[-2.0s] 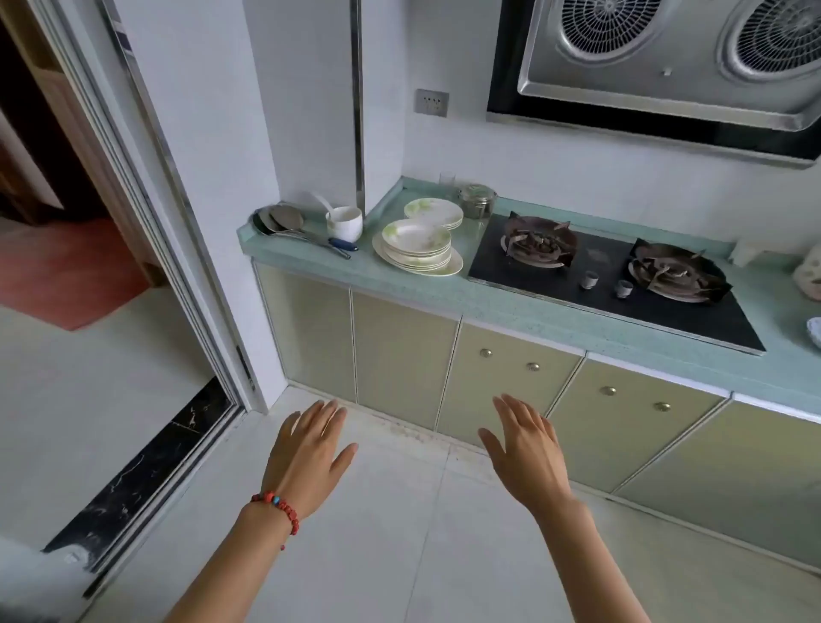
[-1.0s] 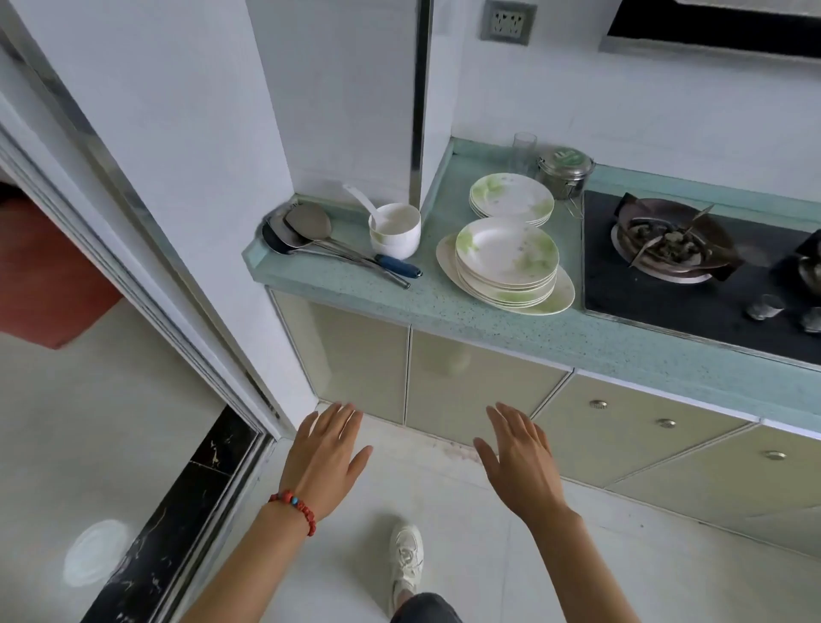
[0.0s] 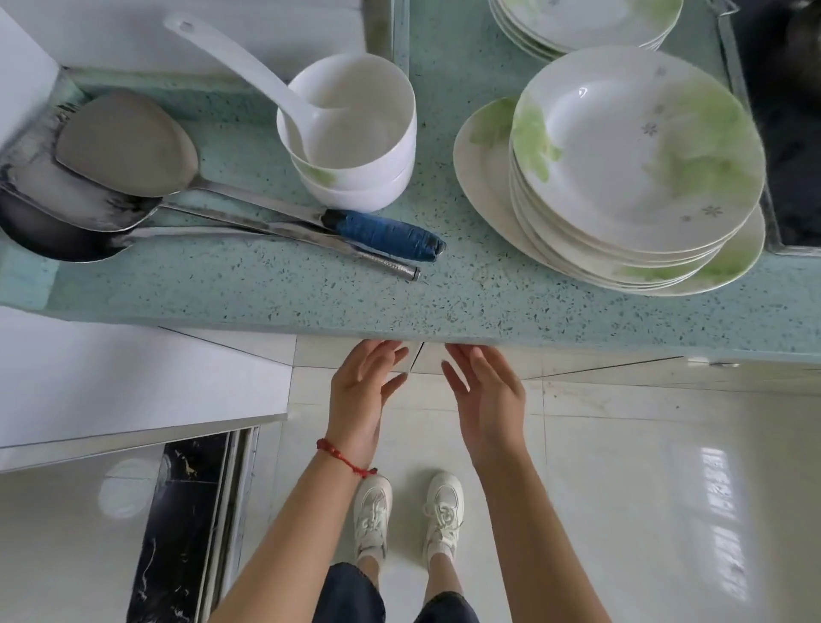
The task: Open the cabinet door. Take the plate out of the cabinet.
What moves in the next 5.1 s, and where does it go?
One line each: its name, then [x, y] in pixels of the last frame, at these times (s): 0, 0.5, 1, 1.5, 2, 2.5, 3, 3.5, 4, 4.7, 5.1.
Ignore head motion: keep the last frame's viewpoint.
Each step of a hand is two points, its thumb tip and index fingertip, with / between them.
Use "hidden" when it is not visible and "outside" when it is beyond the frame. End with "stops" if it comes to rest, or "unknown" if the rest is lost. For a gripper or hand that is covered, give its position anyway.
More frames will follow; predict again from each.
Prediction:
olive-green cabinet door, left-hinged: [340, 351] [327, 347] [259, 372] [246, 411] [224, 420] [179, 433] stops
olive-green cabinet door, right-hinged: [520, 361] [539, 365] [566, 404] [591, 440] [620, 481] [703, 491] stops
blue and white floral plate: hidden hidden [483, 314] [483, 314] [483, 314] [483, 314] [483, 314] [483, 314] [483, 314] [474, 295] [483, 305]
left hand: [390, 350]/[398, 337] [404, 369]/[399, 349] [356, 493]/[340, 502] [261, 595]/[247, 601] outside outside [404, 561]/[384, 516] [430, 421]/[417, 389] [433, 335]/[422, 309] [437, 277]/[443, 275] [445, 283]/[447, 271]
right hand: [466, 353]/[462, 342] [454, 379]/[469, 376] [485, 487]/[497, 516] [567, 601]/[569, 609] outside outside [574, 563]/[592, 515] [533, 425]/[549, 401] [513, 340]/[527, 323] [513, 280]/[509, 281] [526, 299]/[520, 302]

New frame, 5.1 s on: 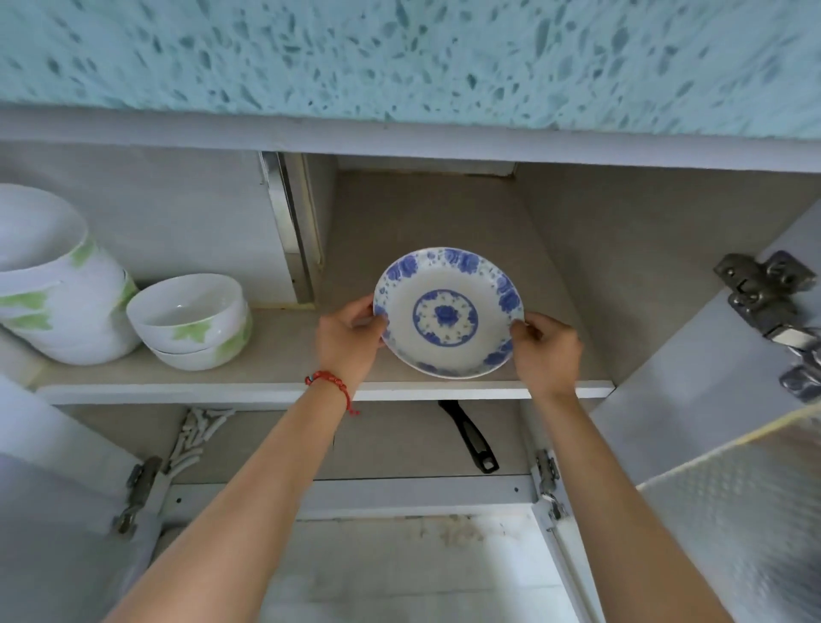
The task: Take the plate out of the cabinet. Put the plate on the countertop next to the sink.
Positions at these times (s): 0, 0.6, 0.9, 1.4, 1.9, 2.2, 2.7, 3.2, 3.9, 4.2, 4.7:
blue and white floral plate: [448, 313] [582, 434] hidden hidden hidden hidden hidden hidden hidden hidden hidden
left hand: [386, 312]/[387, 296] [374, 474]/[364, 415] unknown
right hand: [520, 328]/[511, 337] [655, 488]/[629, 487] unknown

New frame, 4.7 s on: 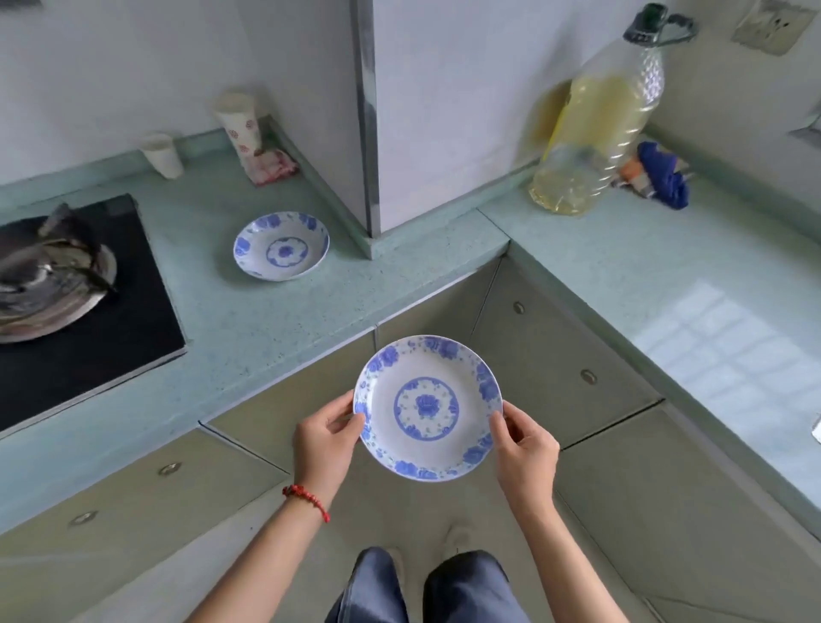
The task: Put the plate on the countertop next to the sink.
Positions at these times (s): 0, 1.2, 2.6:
blue and white floral plate: [427, 407] [671, 306] [702, 283]
left hand: [360, 419]/[368, 389] [620, 285]/[623, 272] [661, 263]/[661, 252]
right hand: [495, 413]/[484, 423] [724, 333]/[717, 335] [745, 306]/[746, 310]

